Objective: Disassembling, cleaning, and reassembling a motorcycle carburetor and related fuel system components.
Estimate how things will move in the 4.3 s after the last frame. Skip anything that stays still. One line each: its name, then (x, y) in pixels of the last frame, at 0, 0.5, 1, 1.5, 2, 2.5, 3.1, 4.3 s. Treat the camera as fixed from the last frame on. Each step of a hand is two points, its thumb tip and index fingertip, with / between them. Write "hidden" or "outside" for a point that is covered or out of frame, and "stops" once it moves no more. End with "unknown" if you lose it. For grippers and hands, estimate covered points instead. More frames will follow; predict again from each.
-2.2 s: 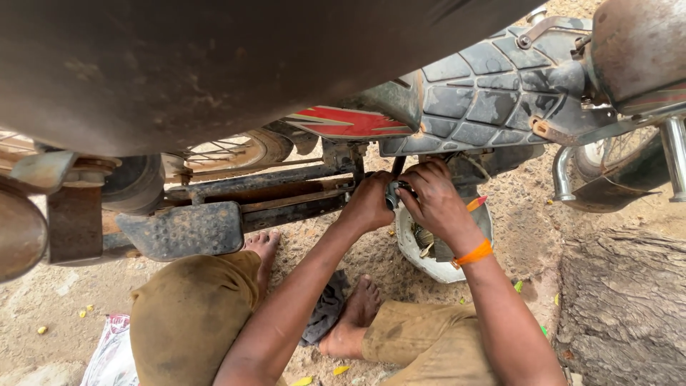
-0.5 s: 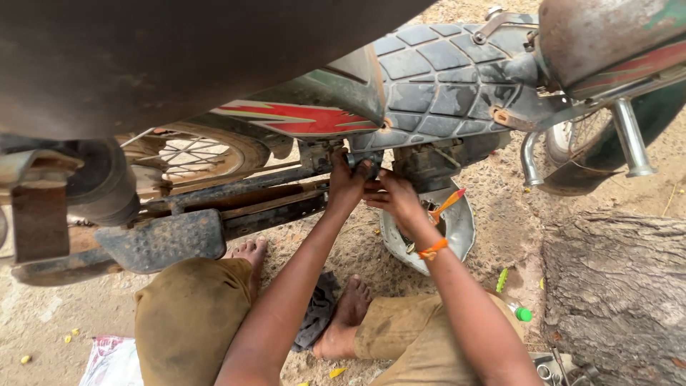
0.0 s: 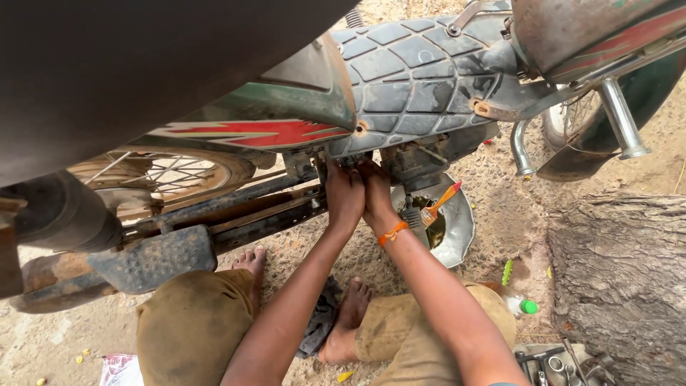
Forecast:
left hand: (353, 172)/(329, 148) (353, 162)/(342, 147) (353, 152)/(344, 149) (369, 150)/(362, 144) (356, 161)/(355, 152) (357, 161)/(350, 151) (353, 167)/(351, 153) (363, 172)/(353, 155)
right hand: (361, 166)/(355, 161) (364, 155)/(352, 148) (367, 161)/(354, 158) (375, 163)/(357, 156) (366, 161)/(355, 150) (360, 160)/(346, 154) (373, 163)/(361, 154) (369, 166)/(355, 158)

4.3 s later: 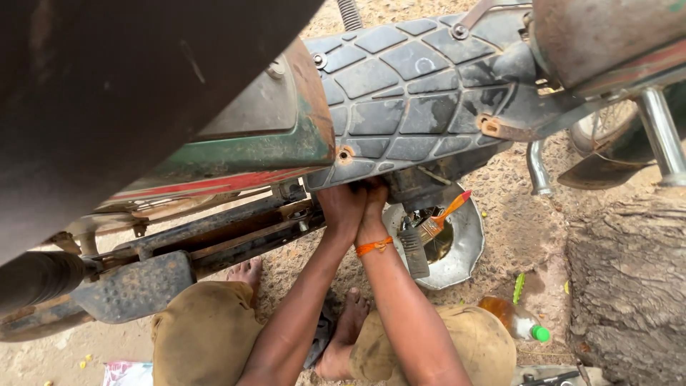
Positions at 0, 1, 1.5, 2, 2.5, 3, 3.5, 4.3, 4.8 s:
green-handled screwdriver: hidden outside outside (412, 384) (339, 219) (331, 223) (324, 213) (336, 203) (333, 207)
left hand: (359, 183)/(347, 164) (324, 167)/(337, 155) (334, 171)/(340, 169) (364, 228)/(354, 215) (345, 207)/(355, 208) (348, 206)/(353, 200) (340, 194)/(343, 197) (348, 186)/(355, 184) (347, 188)/(358, 193)
right hand: (370, 169)/(355, 161) outside outside unknown

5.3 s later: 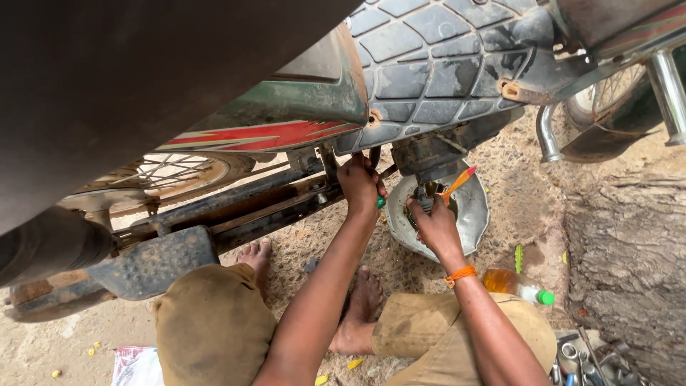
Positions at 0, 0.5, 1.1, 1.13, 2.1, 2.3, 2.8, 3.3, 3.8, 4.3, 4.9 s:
green-handled screwdriver: (370, 180) (375, 181) (365, 213) (363, 222) (358, 272) stops
left hand: (357, 153)/(369, 167) (361, 159)/(375, 163) (373, 219)/(380, 222) (372, 231)/(377, 232) (353, 141)/(367, 132) (353, 140)/(366, 131) (341, 133)/(359, 139) (341, 145)/(351, 142) (347, 154)/(354, 146) (358, 155)/(361, 146) (344, 139)/(346, 135)
right hand: (409, 200)/(422, 202) (409, 199)/(426, 204) (409, 198)/(430, 195) (410, 197)/(431, 194) (367, 132)/(370, 123) (368, 134)/(372, 124) (368, 136)/(368, 141) (368, 141)/(375, 136) (360, 143)/(372, 133) (369, 140)/(380, 127) (431, 187)/(430, 187)

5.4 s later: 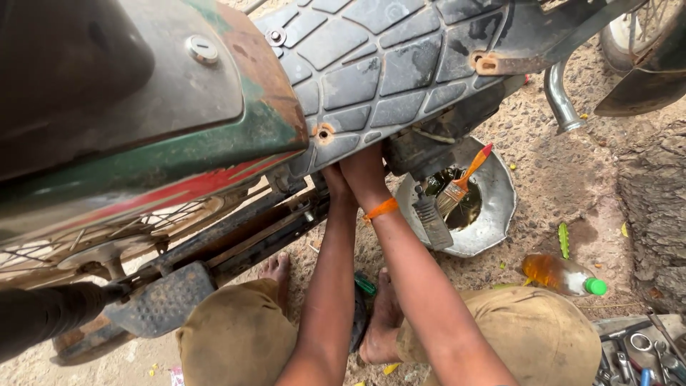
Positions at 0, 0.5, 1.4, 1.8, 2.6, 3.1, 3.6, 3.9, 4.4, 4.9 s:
dark grey cloth rag: (359, 318) (359, 318) (359, 318) (359, 318) (359, 318) (359, 318) (359, 318) (359, 318) (359, 318) (339, 324)
left hand: (319, 147)/(338, 132) (329, 145)/(341, 138) (333, 143)/(348, 134) (330, 140)/(343, 136) (345, 143)/(340, 131) (339, 143)/(338, 137) (313, 155)/(315, 147) (330, 156)/(321, 137) (326, 169)/(313, 141) (309, 231)/(301, 217)
right hand: (332, 136)/(336, 126) (328, 138)/(339, 125) (329, 139)/(340, 124) (341, 144)/(348, 133) (364, 139)/(345, 126) (361, 137)/(343, 130) (348, 141)/(343, 126) (347, 133)/(344, 122) (348, 151)/(343, 146) (340, 308)/(339, 295)

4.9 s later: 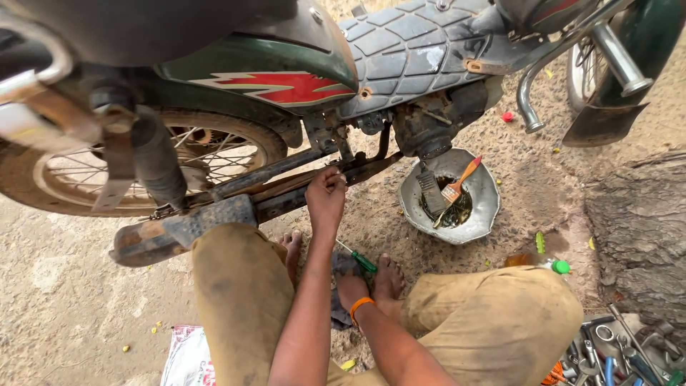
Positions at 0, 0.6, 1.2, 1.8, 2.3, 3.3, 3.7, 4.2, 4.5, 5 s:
dark grey cloth rag: (342, 289) (379, 260) (410, 277) (471, 183) (444, 179) (408, 198) (409, 191) (419, 206) (414, 206) (399, 276)
thin pale fuel hose: (435, 117) (435, 117) (435, 117) (435, 117) (451, 126) (424, 134) (419, 137) (412, 147) (408, 140) (417, 129)
left hand: (343, 177)/(337, 169) (354, 199)/(360, 208) (404, 225)/(405, 224) (437, 183)/(445, 170) (425, 174)/(427, 174) (382, 197)/(371, 188) (399, 194)/(389, 181) (418, 228)/(399, 222) (420, 224)/(400, 224) (407, 269)/(395, 266)
right hand: (342, 285)/(342, 275) (402, 250)/(387, 253) (406, 266)/(407, 239) (530, 150)/(526, 133) (448, 123)/(454, 123) (428, 135)/(424, 130) (418, 137)/(420, 137) (411, 148)/(408, 143) (410, 148)/(406, 144) (422, 133)/(418, 123)

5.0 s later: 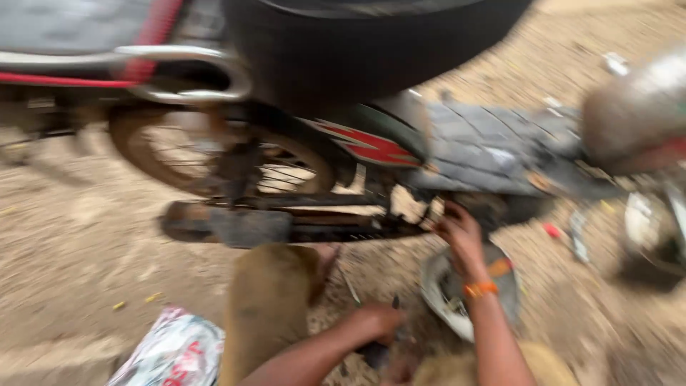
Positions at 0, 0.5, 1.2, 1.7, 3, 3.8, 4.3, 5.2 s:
dark grey cloth rag: (377, 345) (361, 330) stops
left hand: (387, 343)/(376, 335) (420, 225)/(418, 234) (435, 196)/(439, 198) (433, 198)/(438, 203) (405, 202)/(406, 194) (420, 190)/(431, 179) (405, 192)/(409, 186) (400, 194)/(400, 188)
right hand: (442, 217)/(441, 205) (451, 219)/(441, 203) (446, 208)/(452, 206) (443, 209)/(447, 209) (435, 195)/(435, 187) (444, 197)/(444, 188) (437, 198)/(438, 188) (430, 195)/(432, 189)

